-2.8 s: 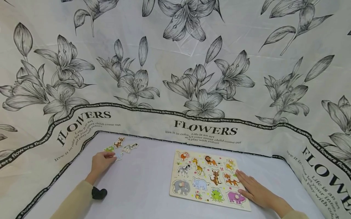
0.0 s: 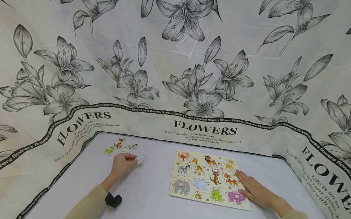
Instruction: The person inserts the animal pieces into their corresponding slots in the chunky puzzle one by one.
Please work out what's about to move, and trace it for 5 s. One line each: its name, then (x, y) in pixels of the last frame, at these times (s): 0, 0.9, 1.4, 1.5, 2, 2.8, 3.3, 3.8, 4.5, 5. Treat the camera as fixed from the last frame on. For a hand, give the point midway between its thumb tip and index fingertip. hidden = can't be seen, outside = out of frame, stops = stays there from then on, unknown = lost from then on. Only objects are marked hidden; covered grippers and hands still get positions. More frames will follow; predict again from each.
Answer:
light blue rhino puzzle piece: (140, 160) (152, 164) (159, 165) (160, 165) (167, 169) (177, 172) (184, 174) (190, 177) (197, 180) (201, 182)
left hand: (143, 159) (154, 162) (161, 163) (162, 164) (169, 166) (179, 170) (186, 172) (193, 175) (200, 177) (204, 179)

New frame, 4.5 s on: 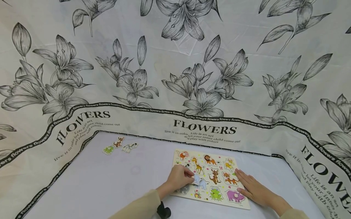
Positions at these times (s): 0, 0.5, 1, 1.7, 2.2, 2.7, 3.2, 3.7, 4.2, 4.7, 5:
light blue rhino puzzle piece: (196, 179) (200, 182) (201, 182) (202, 183) (203, 184) (202, 184) stops
left hand: (199, 176) (203, 178) (205, 180) (206, 182) (205, 182) (204, 182) (203, 182) (195, 175) (186, 170) (174, 165) (168, 161)

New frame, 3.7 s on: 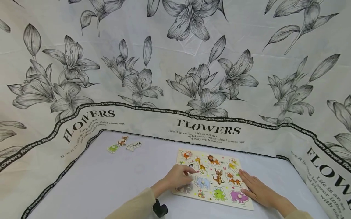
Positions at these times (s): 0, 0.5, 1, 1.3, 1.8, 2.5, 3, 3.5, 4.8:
left hand: (199, 175) (189, 170) (178, 165) (172, 160) (162, 154) (150, 151) (143, 147) (139, 144) (140, 145)

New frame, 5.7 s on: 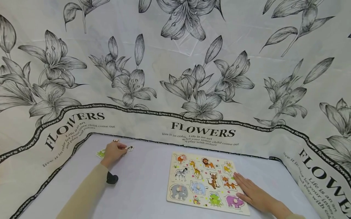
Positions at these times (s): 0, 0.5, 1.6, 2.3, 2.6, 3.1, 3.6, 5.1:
zebra puzzle piece: (127, 150) (128, 150) (142, 158) (156, 160) (163, 162) (174, 167) (180, 169) (183, 171)
left hand: (133, 149) (133, 148) (147, 155) (160, 158) (168, 159) (176, 164) (183, 167) (189, 171)

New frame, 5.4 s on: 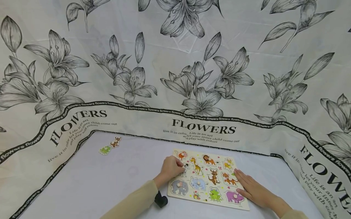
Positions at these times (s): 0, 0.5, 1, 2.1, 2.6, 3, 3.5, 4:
left hand: (189, 168) (189, 167) (188, 169) (164, 163) (150, 159) (138, 157) (122, 155) (114, 150)

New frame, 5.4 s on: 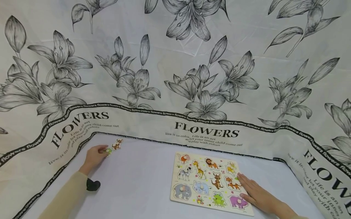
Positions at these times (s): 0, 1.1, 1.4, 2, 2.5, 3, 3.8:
green frog puzzle piece: (108, 151) (108, 152) (108, 152) (108, 153) (110, 153) (113, 154) (127, 157)
left hand: (114, 149) (114, 151) (115, 151) (113, 152) (116, 152) (119, 152) (132, 155)

